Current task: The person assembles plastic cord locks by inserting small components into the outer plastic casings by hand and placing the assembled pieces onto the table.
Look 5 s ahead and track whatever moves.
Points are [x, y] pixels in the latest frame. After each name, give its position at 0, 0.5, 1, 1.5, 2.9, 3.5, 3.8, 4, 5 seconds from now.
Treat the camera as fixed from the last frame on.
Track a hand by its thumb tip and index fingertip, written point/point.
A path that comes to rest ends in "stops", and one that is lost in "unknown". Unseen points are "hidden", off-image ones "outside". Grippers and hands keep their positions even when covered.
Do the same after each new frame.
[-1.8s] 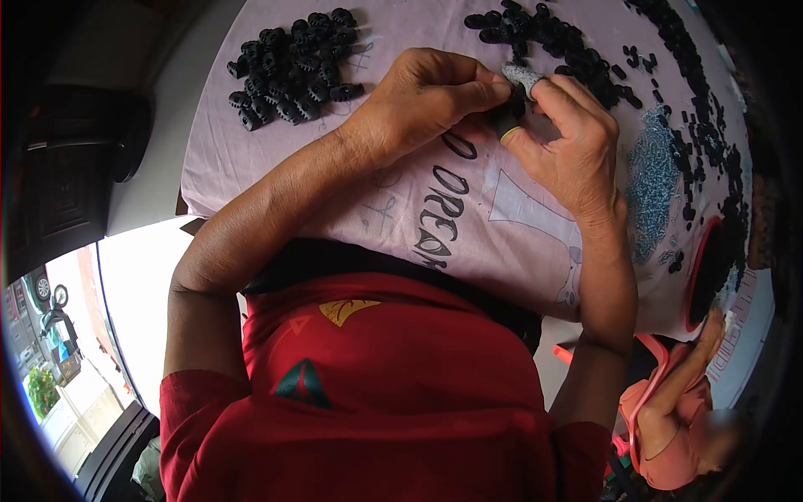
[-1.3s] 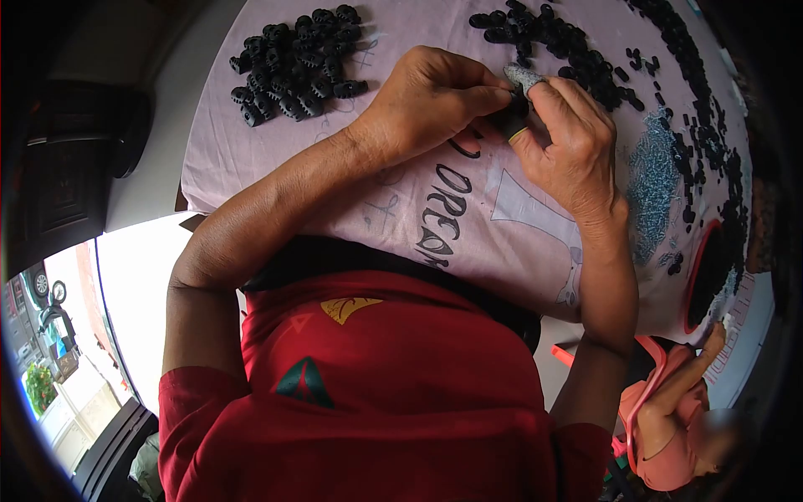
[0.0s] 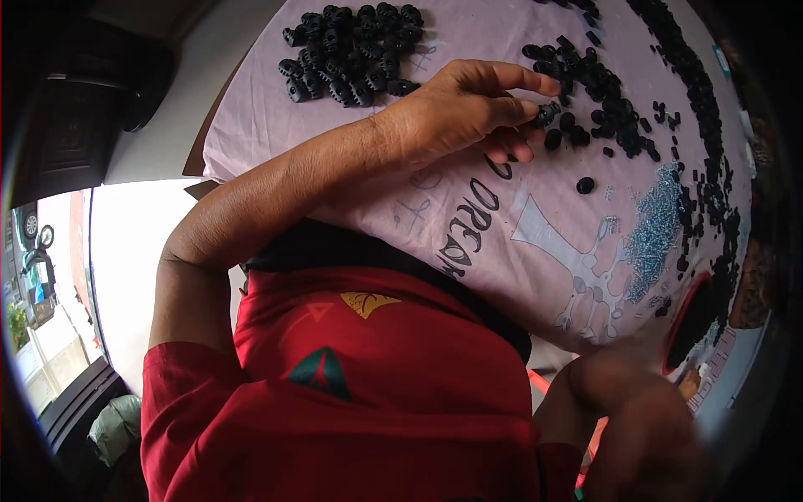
black plastic cord lock: [545, 114] [522, 115] [497, 124] [442, 103] hidden hidden hidden hidden hidden
black cord lock casing: [585, 186] [585, 186] [585, 186] [585, 186] [585, 186] [585, 186] [558, 159] [544, 145] [534, 129]
left hand: [535, 112]/[550, 104] [519, 101]/[524, 118] [493, 113]/[513, 125] [432, 112]/[475, 97] [466, 115]/[495, 77] [523, 143]/[546, 123] [543, 181]/[569, 160] [533, 157]/[559, 137] [520, 132]/[536, 109]
right hand: outside outside [609, 471]/outside outside outside [627, 166]/[634, 165] [617, 167]/[620, 168] [611, 164]/[612, 158] [609, 169]/[608, 166]

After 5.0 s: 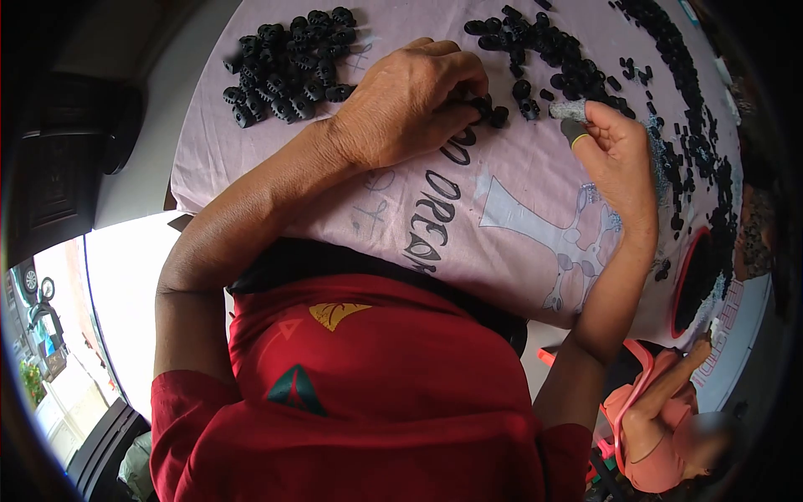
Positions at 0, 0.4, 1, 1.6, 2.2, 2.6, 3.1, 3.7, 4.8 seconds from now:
black cord lock casing: [482, 107] [497, 109] [516, 112] [514, 103] [501, 91] [505, 104] [508, 111] stops
small black plastic plunger: hidden hidden hidden hidden [545, 97] [540, 95] [516, 109] [520, 105] [513, 109]
left hand: [470, 112]/[482, 86] [496, 119]/[494, 101] [509, 124]/[515, 107] [506, 112]/[512, 102] [507, 101]/[509, 91] [502, 115]/[508, 106] [502, 120]/[509, 109] stops
right hand: [576, 134]/[574, 132] [556, 117]/[546, 92] [537, 119]/[542, 101] [559, 116]/[561, 97] [575, 125]/[576, 107] [562, 119]/[558, 97] [537, 122]/[526, 97] [548, 120]/[534, 92] [534, 122]/[524, 98]

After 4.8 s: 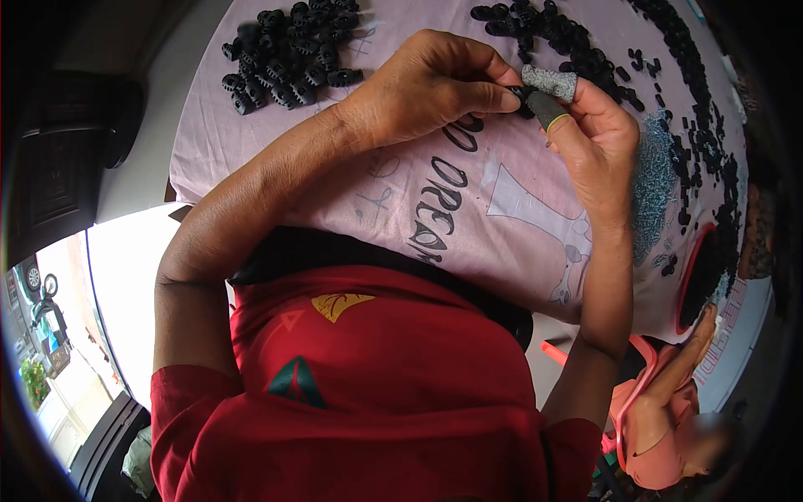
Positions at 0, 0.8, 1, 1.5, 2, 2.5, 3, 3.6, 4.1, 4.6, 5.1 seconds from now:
black cord lock casing: [517, 95] [516, 102] [513, 102] [520, 86] [529, 78] [526, 82] [525, 85] [527, 80] [520, 78] [351, 41] [351, 46]
left hand: [515, 107]/[518, 97] [509, 110]/[511, 105] [508, 111]/[510, 105] [513, 94]/[513, 87] [520, 82]/[515, 82] [521, 89]/[519, 93] [511, 89]/[515, 89] [517, 73]/[518, 81] [519, 80]/[512, 84] [342, 40]/[346, 21] [484, 112]/[506, 90]
right hand: [544, 108]/[534, 83] [541, 116]/[529, 99] [537, 117]/[526, 103] [540, 101]/[533, 75] [517, 112]/[533, 72] [529, 109]/[541, 73] [535, 105]/[535, 80] [535, 101]/[540, 81] [540, 106]/[547, 87] [570, 114]/[571, 100] [584, 113]/[584, 96]

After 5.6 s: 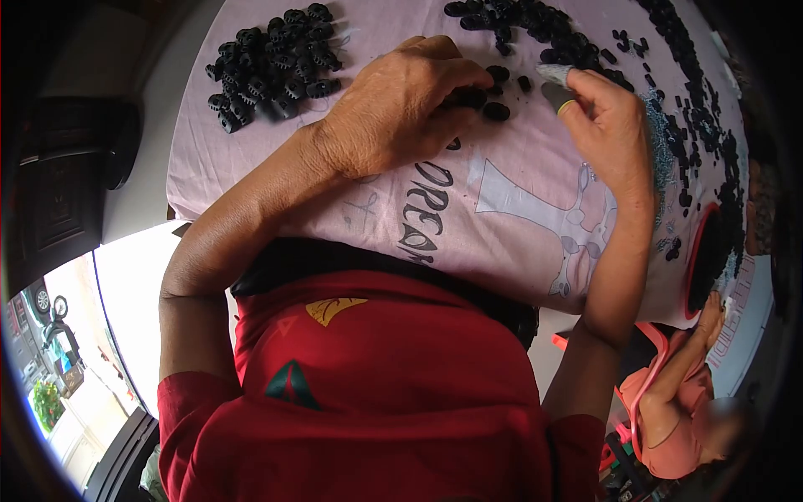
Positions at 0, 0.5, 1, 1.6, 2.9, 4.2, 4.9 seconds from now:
black cord lock casing: [469, 97] [463, 90] [465, 90] [467, 87] [488, 81] [497, 70] [495, 77]
small metal spring: hidden hidden hidden [548, 115] [508, 95] hidden hidden
left hand: [460, 109]/[482, 80] [461, 101]/[479, 75] [457, 102]/[478, 72] [465, 105]/[477, 75] [476, 79]/[483, 72] [479, 64]/[504, 70] [485, 82]/[500, 80]
right hand: [568, 100]/[565, 83] [613, 162]/[633, 165] [585, 139]/[595, 131] [569, 125]/[568, 119] [531, 109]/[531, 82] [555, 92]/[555, 70] [548, 99]/[538, 72]

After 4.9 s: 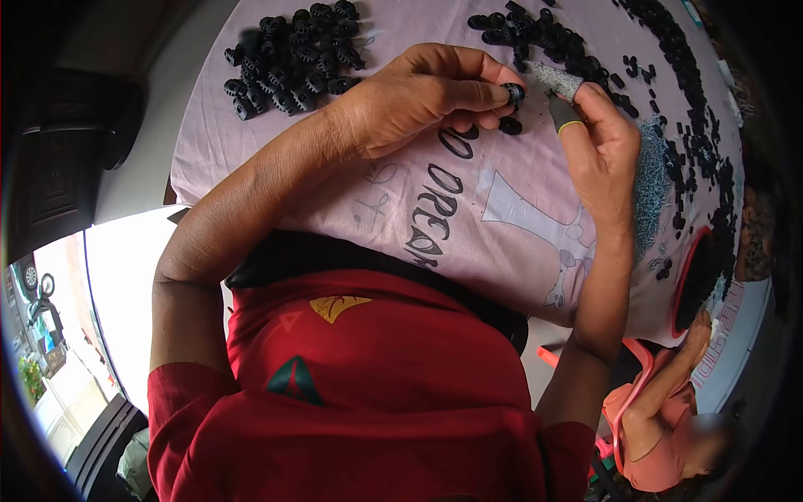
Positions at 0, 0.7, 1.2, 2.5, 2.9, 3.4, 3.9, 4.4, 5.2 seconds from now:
black cord lock casing: [512, 93] [513, 100] [513, 100] [507, 112] [507, 118] [510, 104] [515, 93] [523, 92] [516, 93]
small black plastic plunger: [550, 94] [526, 101] [532, 99] [518, 111] [517, 117] hidden hidden hidden hidden
left hand: [506, 97]/[519, 96] [515, 100]/[520, 105] [510, 104]/[518, 103] [503, 117]/[507, 114] [503, 121]/[509, 116] [505, 110]/[509, 106] [508, 96]/[515, 96] [519, 87]/[519, 98] [510, 98]/[513, 107]
right hand: [561, 119]/[554, 92] [535, 118]/[534, 99] [549, 114]/[542, 98] [538, 126]/[527, 106] [536, 130]/[523, 109] [533, 117]/[528, 105] [518, 126]/[534, 90] [517, 117]/[537, 81] [528, 119]/[530, 87]

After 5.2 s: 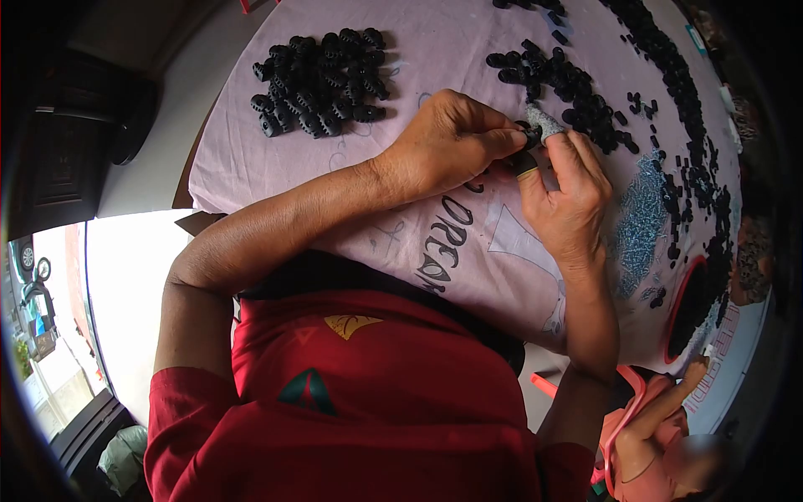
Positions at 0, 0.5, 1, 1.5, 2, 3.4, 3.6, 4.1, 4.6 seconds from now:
small metal springs: hidden hidden hidden hidden hidden [563, 157] [565, 162] [531, 156] [534, 159]
left hand: [522, 139]/[523, 146] [520, 139]/[521, 146] [523, 146]/[519, 147] [422, 104]/[426, 100] [385, 90]/[385, 85] [506, 150]/[519, 133] [512, 156]/[525, 141] [532, 162]/[530, 151] [529, 147]/[528, 148]
right hand: [536, 158]/[541, 129] [533, 156]/[536, 138] [521, 156]/[530, 118] [529, 165]/[527, 146] [547, 170]/[545, 152] [578, 170]/[582, 173] [579, 164]/[581, 169] [548, 161]/[546, 165] [550, 165]/[554, 154]

